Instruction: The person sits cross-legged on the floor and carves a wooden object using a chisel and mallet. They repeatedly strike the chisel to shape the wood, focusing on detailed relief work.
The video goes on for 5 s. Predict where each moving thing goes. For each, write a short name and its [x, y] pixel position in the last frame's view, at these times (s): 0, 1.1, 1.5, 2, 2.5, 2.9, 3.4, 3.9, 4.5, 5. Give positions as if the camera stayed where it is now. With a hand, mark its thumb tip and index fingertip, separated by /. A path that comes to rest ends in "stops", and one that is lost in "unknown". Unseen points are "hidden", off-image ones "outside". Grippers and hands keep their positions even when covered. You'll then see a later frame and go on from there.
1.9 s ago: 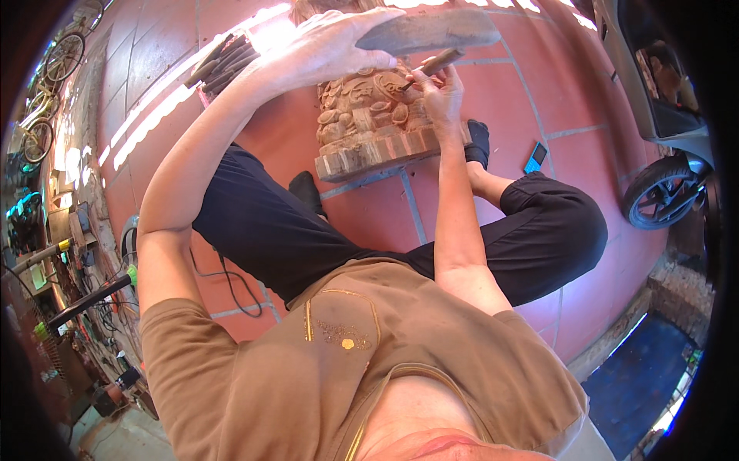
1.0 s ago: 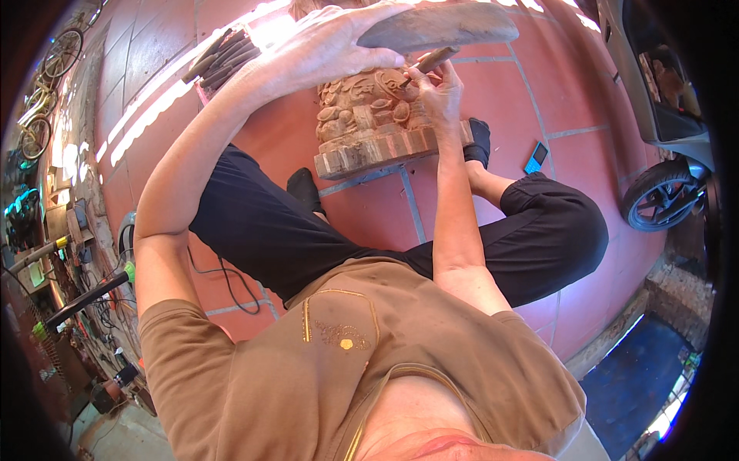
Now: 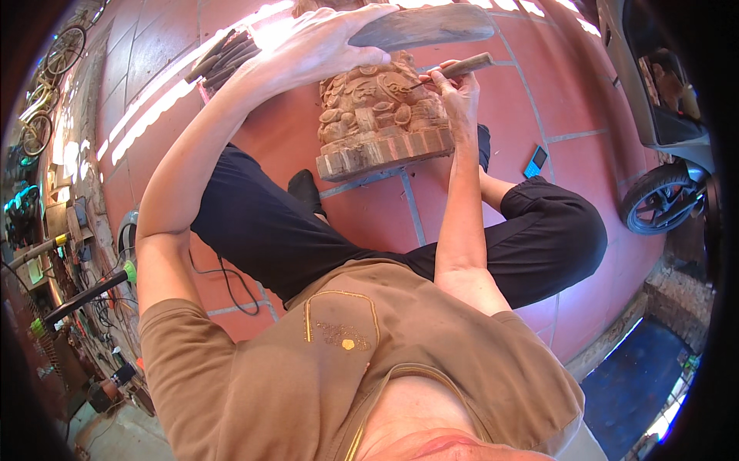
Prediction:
long flat wooden mallet: [364, 35] [354, 39] [357, 40] [375, 36] [367, 30] [343, 35] [312, 65] [295, 70] [307, 72] [321, 65]
wooden-handled chisel: [450, 71] [436, 69] [434, 68] [426, 68] [435, 70] [426, 74] [488, 82] [451, 62] stops
left hand: [384, 60]/[385, 5] [374, 62]/[376, 12] [378, 63]/[381, 10] [399, 63]/[409, 8] [386, 55]/[389, 2] [358, 54]/[364, 0] [366, 13]/outside [318, 52]/[314, 52] [327, 68]/[320, 67] [342, 64]/[333, 63]
right hand: [431, 72]/[439, 65] [417, 73]/[427, 58] [414, 73]/[424, 59] [410, 73]/[417, 62] [412, 76]/[422, 66] [411, 81]/[416, 72] [476, 74]/[491, 71] [434, 68]/[446, 51] [433, 68]/[448, 60] [424, 63]/[444, 59]

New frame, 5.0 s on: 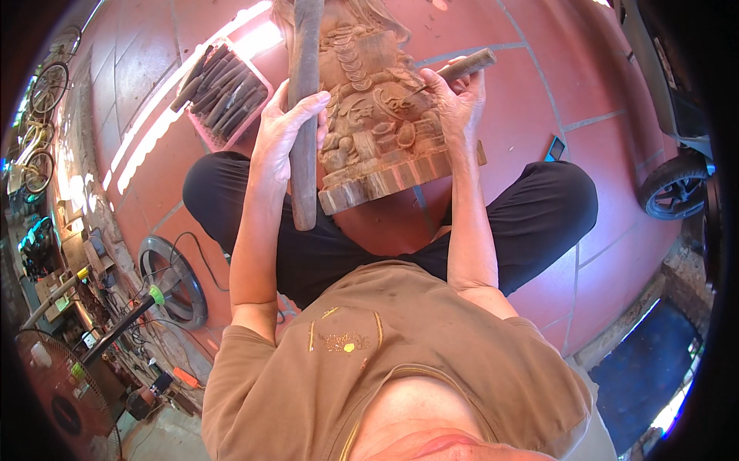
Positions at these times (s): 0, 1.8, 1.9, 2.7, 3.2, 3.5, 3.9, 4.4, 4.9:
long flat wooden mallet: [304, 98] [321, 108] [321, 108] [345, 85] [333, 70] [344, 75] [332, 66] [343, 48] [342, 50]
wooden-handled chisel: [454, 71] [410, 57] [411, 57] [404, 55] [394, 56] [396, 55] [415, 47] [405, 52] [405, 51]
left hand: [327, 94]/[317, 90] [351, 115]/[332, 88] [351, 116]/[332, 88] [381, 97]/[350, 24] [370, 83]/[340, 14] [379, 82]/[345, 11] [375, 74]/[336, 10] [388, 55]/outside [390, 66]/outside
right hand: [424, 70]/[448, 62] [396, 70]/[407, 55] [395, 71]/[406, 56] [392, 68]/[401, 52] [385, 68]/[396, 51] [386, 66]/[396, 52] [399, 54]/[407, 48] [392, 62]/[403, 51] [393, 61]/[404, 52]

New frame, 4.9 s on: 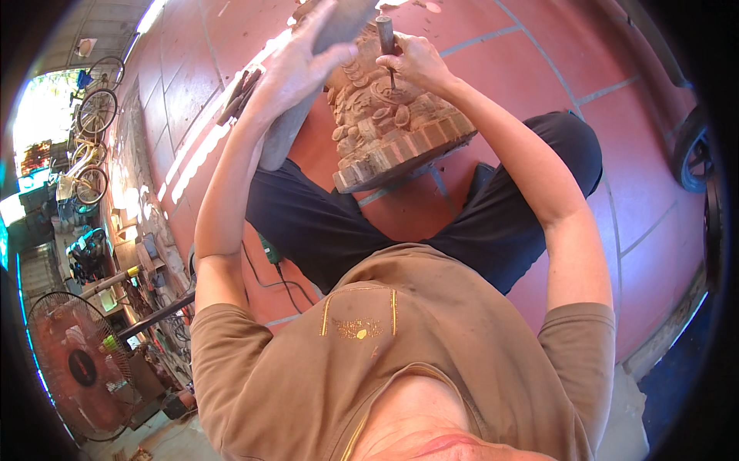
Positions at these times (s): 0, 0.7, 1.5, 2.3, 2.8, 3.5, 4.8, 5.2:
long flat wooden mallet: [318, 52] [324, 83] [331, 87] [340, 97] [336, 100] [328, 102] [325, 98] [320, 97]
wooden-handled chisel: [388, 48] [408, 53] [404, 58] [394, 76] [394, 73] [416, 60] [418, 53] [412, 58]
left hand: [352, 55]/[333, 10] [342, 86]/[335, 83] [354, 100]/[340, 83] [359, 119]/[335, 90] [354, 119]/[326, 91] [348, 114]/[330, 99] [345, 102]/[337, 97] [338, 98]/[333, 98]
right hand: [379, 59]/[389, 50] [390, 63]/[406, 58] [394, 70]/[398, 59] [386, 91]/[391, 78] [388, 88]/[390, 71] [404, 74]/[406, 66] [404, 66]/[407, 59] [400, 72]/[404, 64]

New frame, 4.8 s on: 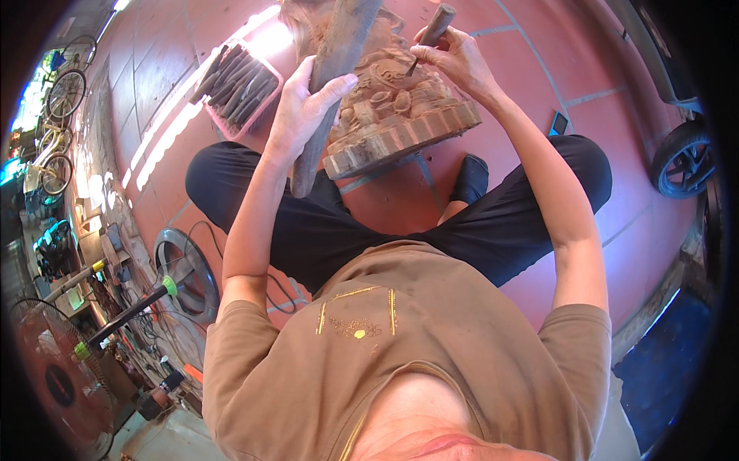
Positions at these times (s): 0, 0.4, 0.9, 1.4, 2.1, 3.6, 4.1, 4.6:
long flat wooden mallet: [331, 73] [326, 71] [338, 72] [354, 79] [309, 36] [321, 53] [343, 61] [347, 60]
wooden-handled chisel: [428, 39] [422, 43] [418, 46] [407, 51] [396, 48] [416, 41] [409, 51] [416, 47]
left hand: [355, 79]/[343, 73] [348, 74]/[339, 74] [367, 77]/[353, 67] [377, 95]/[354, 69] [346, 34]/[331, 6] [352, 47]/[337, 32] [366, 58]/[345, 30] [375, 69]/[351, 31]
right hand: [413, 51]/[415, 44] [408, 55]/[411, 48] [407, 60]/[409, 53] [399, 61]/[401, 53] [392, 66]/[402, 56] [408, 55]/[411, 51] [401, 58]/[404, 54] [404, 55]/[411, 52]

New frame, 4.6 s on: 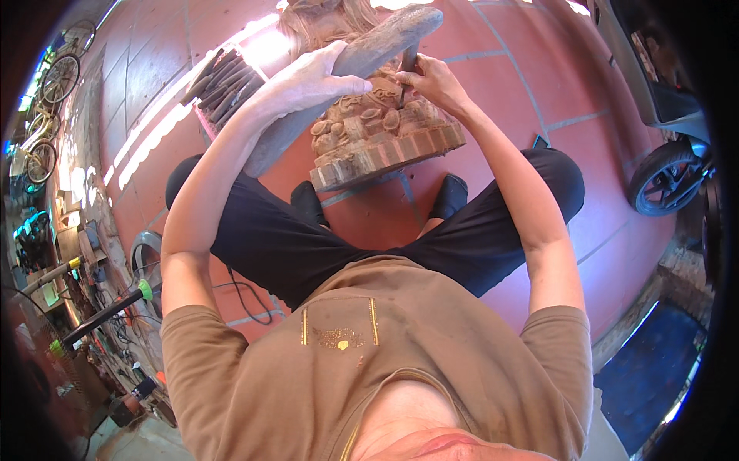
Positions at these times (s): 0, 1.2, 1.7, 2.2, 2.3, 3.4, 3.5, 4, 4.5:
long flat wooden mallet: [343, 75] [323, 58] [323, 62] [322, 67] [323, 69] [327, 58] [340, 74] [323, 60] [321, 59]
wooden-handled chisel: [408, 67] [405, 62] [399, 67] [428, 49] [435, 48] [405, 61] [402, 63] [408, 62] [411, 55]
left hand: [370, 86]/[350, 46] [364, 50]/[349, 22] [362, 62]/[343, 31] [355, 68]/[336, 42] [356, 68]/[335, 42] [370, 48]/[352, 24] [370, 69]/[343, 40] [366, 47]/[351, 17] [364, 49]/[342, 15]
right hand: [396, 74]/[402, 71] [396, 77]/[395, 73] [390, 80]/[398, 75] [414, 51]/[422, 53] [422, 47]/[425, 52] [397, 72]/[401, 68] [394, 75]/[398, 70] [396, 73]/[400, 69] [401, 65]/[403, 64]

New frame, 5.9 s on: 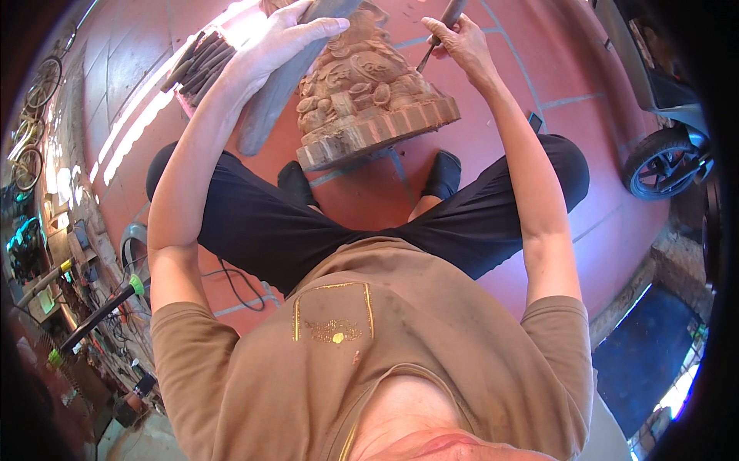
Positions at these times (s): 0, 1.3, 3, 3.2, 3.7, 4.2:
long flat wooden mallet: [306, 40] [252, 9] outside outside [387, 4] [388, 24]
wooden-handled chisel: [442, 30] [484, 99] [445, 71] [435, 63] [438, 62] [422, 61]
left hand: [346, 25]/[334, 12] outside outside [417, 15]/outside [426, 29]/outside [403, 53]/[408, 5]
right hand: [426, 21]/[435, 29] [471, 85]/[476, 83] [426, 73]/[438, 66] [421, 68]/[431, 60] [420, 67]/[430, 59] [405, 66]/[417, 58]

